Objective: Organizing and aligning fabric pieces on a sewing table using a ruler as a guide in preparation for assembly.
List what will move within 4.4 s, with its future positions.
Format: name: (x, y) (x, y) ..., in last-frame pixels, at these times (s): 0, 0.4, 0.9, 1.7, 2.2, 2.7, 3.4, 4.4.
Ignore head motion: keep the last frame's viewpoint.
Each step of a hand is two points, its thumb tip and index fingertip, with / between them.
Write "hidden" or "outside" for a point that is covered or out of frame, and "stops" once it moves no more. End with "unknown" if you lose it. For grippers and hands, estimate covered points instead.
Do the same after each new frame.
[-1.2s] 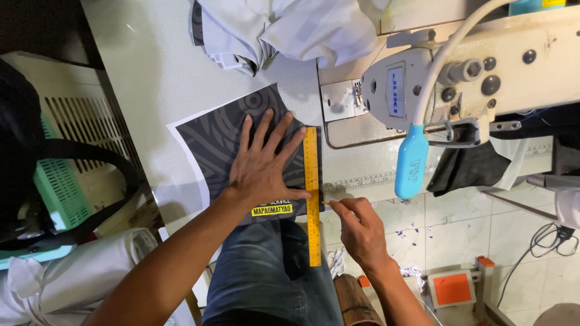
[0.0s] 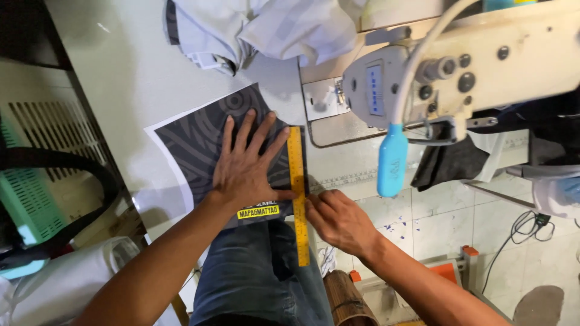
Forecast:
yellow tailor's chalk: hidden (327, 208) (312, 199) (304, 131) (305, 150) (303, 157) (304, 156) hidden
right hand: (309, 207)/(306, 202) (335, 219)/(330, 208) (312, 205)/(317, 198) (301, 134)/(306, 128) (305, 154)/(307, 146) (304, 167)/(303, 164) (305, 161)/(306, 158) (389, 139)/(400, 136)

